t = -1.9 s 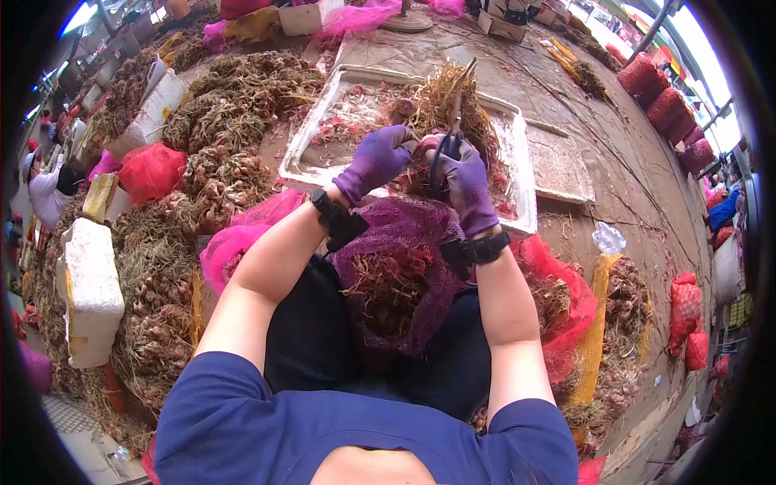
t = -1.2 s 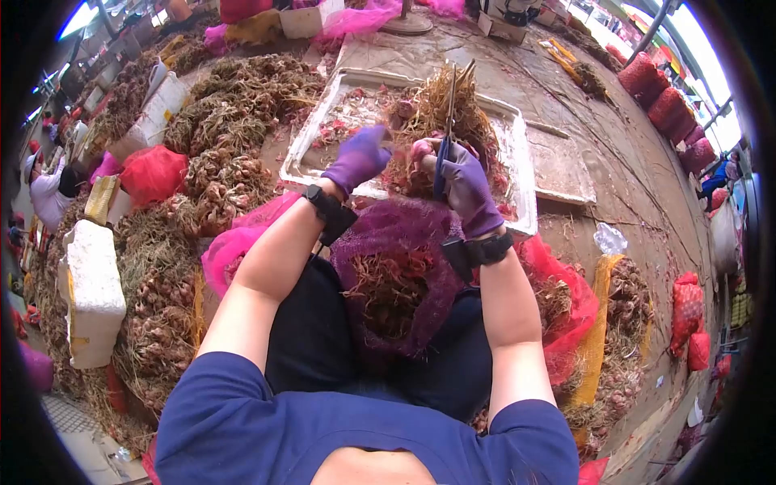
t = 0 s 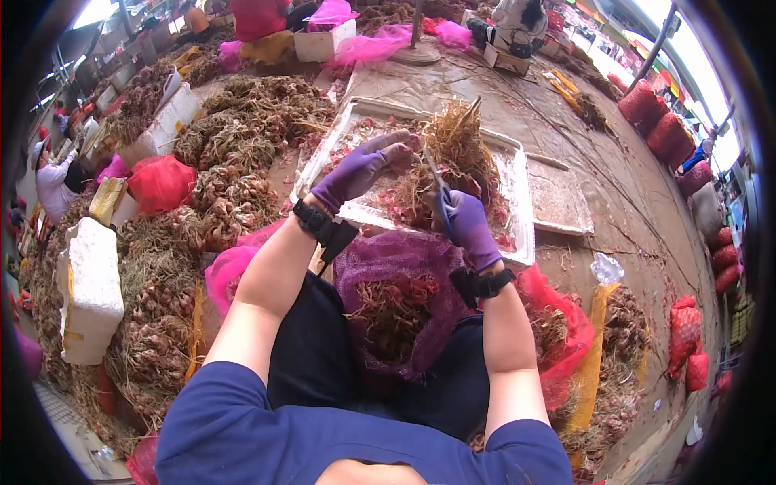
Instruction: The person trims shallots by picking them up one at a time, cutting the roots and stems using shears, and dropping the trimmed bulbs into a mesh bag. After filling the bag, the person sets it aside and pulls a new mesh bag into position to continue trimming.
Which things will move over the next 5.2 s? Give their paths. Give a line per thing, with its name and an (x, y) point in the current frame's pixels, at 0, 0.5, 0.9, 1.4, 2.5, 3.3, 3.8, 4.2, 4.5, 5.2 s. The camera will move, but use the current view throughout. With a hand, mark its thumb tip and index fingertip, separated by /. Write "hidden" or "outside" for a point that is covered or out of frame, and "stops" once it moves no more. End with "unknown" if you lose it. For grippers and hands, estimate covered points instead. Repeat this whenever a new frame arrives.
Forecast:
blue-handled shears: (440, 188) (446, 175) (471, 177) (492, 183) (524, 192) (525, 185) (487, 175) (467, 189) (461, 183) (460, 180)
small shallot cluster: (409, 145) (409, 175) (436, 188) (451, 195) (489, 197) (493, 183) (465, 194) (453, 198) (446, 197) (442, 193)
left hand: (395, 147)/(409, 137) (408, 165)/(418, 171) (428, 182)/(438, 179) (448, 195)/(455, 189) (478, 179)/(492, 189) (485, 188)/(491, 166) (462, 210)/(475, 190) (455, 209)/(461, 189) (442, 208)/(456, 181) (442, 204)/(453, 176)
right hand: (428, 199)/(436, 209) (432, 181)/(431, 191) (450, 188)/(449, 191) (469, 193)/(460, 197) (504, 187)/(496, 182) (508, 187)/(499, 183) (472, 194)/(474, 192) (465, 203)/(470, 194) (458, 198)/(462, 194) (451, 194)/(456, 199)

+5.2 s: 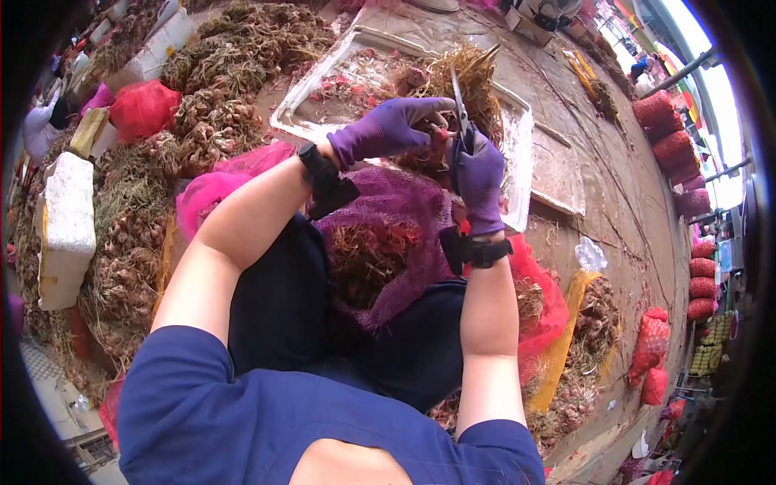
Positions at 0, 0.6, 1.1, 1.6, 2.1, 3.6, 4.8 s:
blue-handled shears: (463, 124) (485, 128) (492, 128) (506, 135) (486, 125) (502, 128) (503, 141)
small shallot cluster: (441, 133) (455, 129) (457, 124) (466, 132) (452, 138) (423, 107) hidden
left hand: (439, 145)/(456, 117) (443, 137)/(463, 102) (442, 128)/(452, 92) (458, 144)/(474, 128) (447, 133)/(460, 132) (418, 98)/(435, 106) (210, 161)/(197, 161)
right hand: (451, 137)/(456, 144) (464, 136)/(465, 143) (467, 127)/(458, 123) (483, 135)/(474, 131) (460, 139)/(458, 133) (474, 138)/(467, 136) (507, 123)/(498, 117)

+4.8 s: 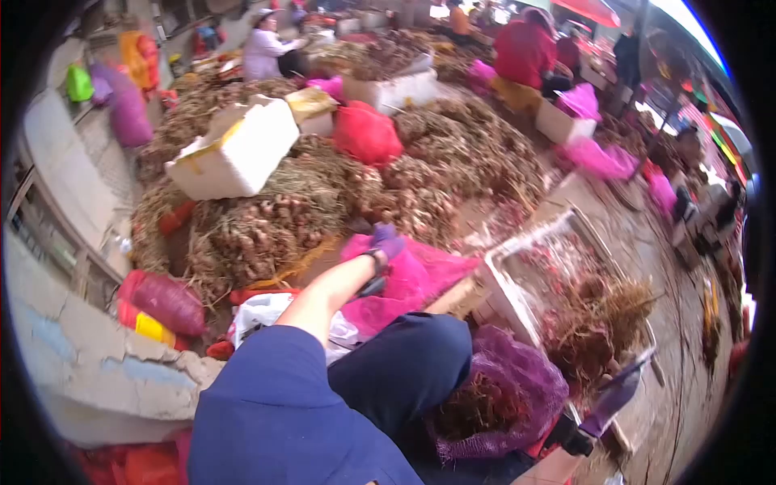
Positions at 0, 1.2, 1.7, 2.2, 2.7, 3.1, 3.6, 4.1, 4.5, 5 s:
blue-handled shears: (624, 373) (606, 313) (590, 342) (587, 342) (598, 314) (610, 319) (616, 332) (620, 329) (622, 329) (616, 329)
shallot cluster with dry stems: (590, 289) hidden (573, 280) (575, 285) (578, 306) (584, 314) (586, 303) (589, 310) (594, 302) (596, 309)
left hand: (412, 238)/(401, 228) (590, 310)/(589, 299) (575, 280)/(579, 281) (577, 276)/(583, 272) (580, 298)/(594, 286) (587, 312)/(591, 314) (582, 297)/(589, 298) (587, 305)/(588, 304) (583, 291)/(591, 300) (588, 313)/(589, 308)
right hand: (636, 361)/(632, 352) (597, 315)/(585, 323) (597, 343)/(562, 349) (595, 336)/(557, 347) (582, 319)/(591, 320) (593, 318)/(599, 318) (603, 323)/(594, 325) (598, 324)/(600, 319) (605, 323)/(603, 320) (598, 321)/(597, 322)

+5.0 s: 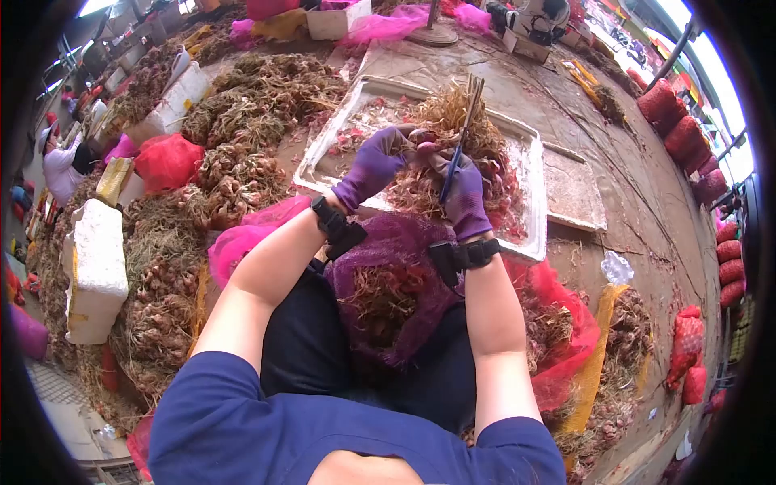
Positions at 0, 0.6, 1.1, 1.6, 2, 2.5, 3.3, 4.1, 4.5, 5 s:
blue-handled shears: (460, 145) (461, 142) (462, 146) (464, 145) (457, 141) (467, 144) (442, 138) (410, 171) (438, 142) (447, 147)
shallot cluster with dry stems: (423, 143) (429, 144) (421, 148) (428, 146) (420, 142) (423, 151) (419, 151) (401, 145) (415, 155) (423, 151)
left hand: (415, 153)/(413, 148) (421, 158)/(418, 152) (412, 138)/(437, 150) (403, 130)/(431, 138) (405, 128)/(432, 138) (426, 144)/(436, 149) (421, 149)/(426, 146) (400, 140)/(407, 146) (412, 146)/(425, 148) (419, 143)/(428, 142)
right hand: (433, 152)/(434, 153) (438, 147)/(436, 150) (438, 156)/(434, 153) (443, 152)/(436, 161) (437, 146)/(435, 153) (443, 148)/(439, 155) (433, 152)/(438, 151) (417, 174)/(427, 170) (426, 154)/(431, 156) (435, 162)/(435, 157)

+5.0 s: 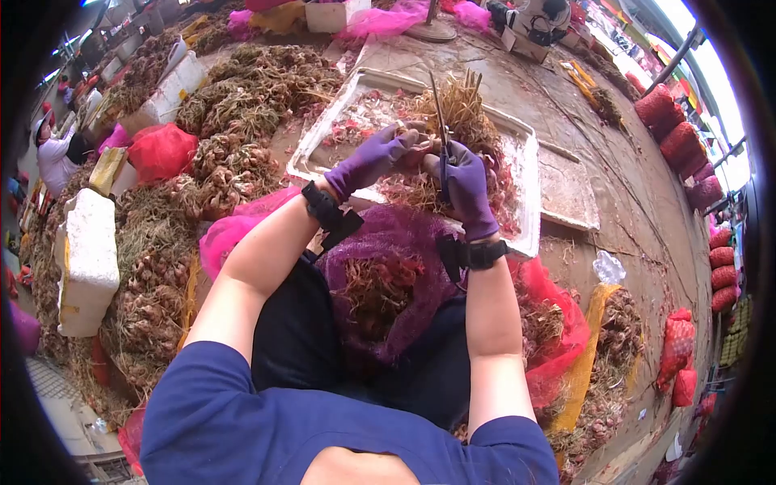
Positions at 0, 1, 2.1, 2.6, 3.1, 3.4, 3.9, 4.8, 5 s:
blue-handled shears: (443, 139) (462, 142) (451, 141) (451, 140) (468, 137) (455, 139) (477, 142) (487, 135) (481, 135)
left hand: (414, 135)/(424, 134) (409, 138)/(438, 145) (422, 155)/(436, 140) (416, 168)/(435, 152) (404, 134)/(420, 136) (407, 135)/(415, 143) (414, 136)/(412, 147) (408, 128)/(418, 129) (417, 141)/(432, 133)
right hand: (430, 154)/(430, 149) (449, 155)/(441, 159) (423, 152)/(423, 144) (429, 153)/(424, 146) (450, 137)/(449, 132) (430, 149)/(428, 145) (437, 158)/(431, 150) (455, 149)/(450, 134) (450, 141)/(437, 129)

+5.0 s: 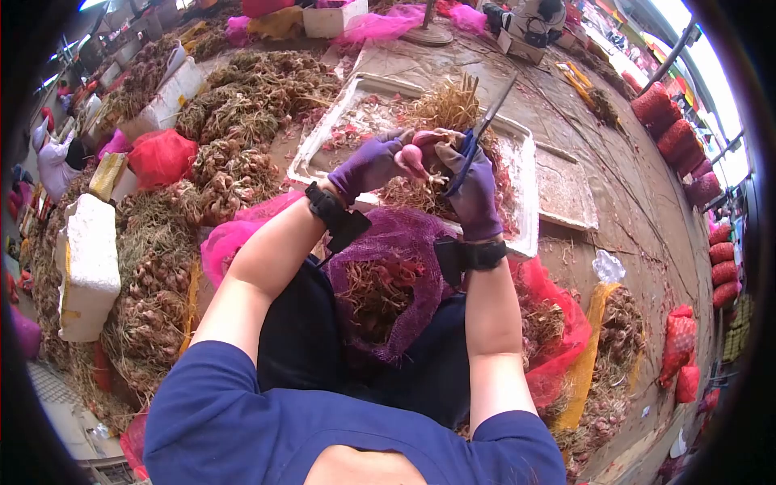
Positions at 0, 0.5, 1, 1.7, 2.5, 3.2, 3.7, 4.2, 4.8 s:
blue-handled shears: (478, 137) (473, 138) (464, 133) (475, 147) (426, 164) (451, 145) (458, 143) (448, 139) (409, 158)
shallot cluster with dry stems: (418, 153) (419, 145) (418, 136) (424, 134) (381, 112) (394, 147) (431, 154) (403, 149) (361, 126)
left hand: (415, 144)/(430, 136) (421, 143)/(433, 145) (408, 130)/(429, 140) (410, 150)/(419, 117) (391, 129)/(384, 108) (400, 140)/(405, 140) (431, 164)/(444, 142) (400, 120)/(407, 133) (364, 105)/(357, 114)
right hand: (448, 143)/(435, 132) (443, 148)/(444, 148) (438, 143)/(443, 136) (459, 146)/(447, 146) (412, 180)/(429, 178) (439, 146)/(427, 165) (439, 147)/(437, 152) (423, 154)/(423, 156) (400, 181)/(425, 172)

